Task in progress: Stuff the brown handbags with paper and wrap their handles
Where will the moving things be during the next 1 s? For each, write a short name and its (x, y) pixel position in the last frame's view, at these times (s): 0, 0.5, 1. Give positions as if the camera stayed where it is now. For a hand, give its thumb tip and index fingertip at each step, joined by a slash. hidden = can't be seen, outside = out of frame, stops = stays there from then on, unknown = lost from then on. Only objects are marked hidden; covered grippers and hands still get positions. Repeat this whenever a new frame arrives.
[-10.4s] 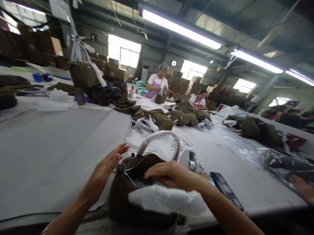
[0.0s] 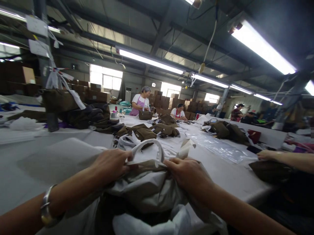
brown handbag with white-wrapped handles: (145, 209) (133, 207) (133, 207)
sheet of stuffing paper: (145, 183) (106, 175) (108, 162)
right hand: (172, 168)/(162, 163) (125, 207)/(117, 170) (113, 214)/(108, 159)

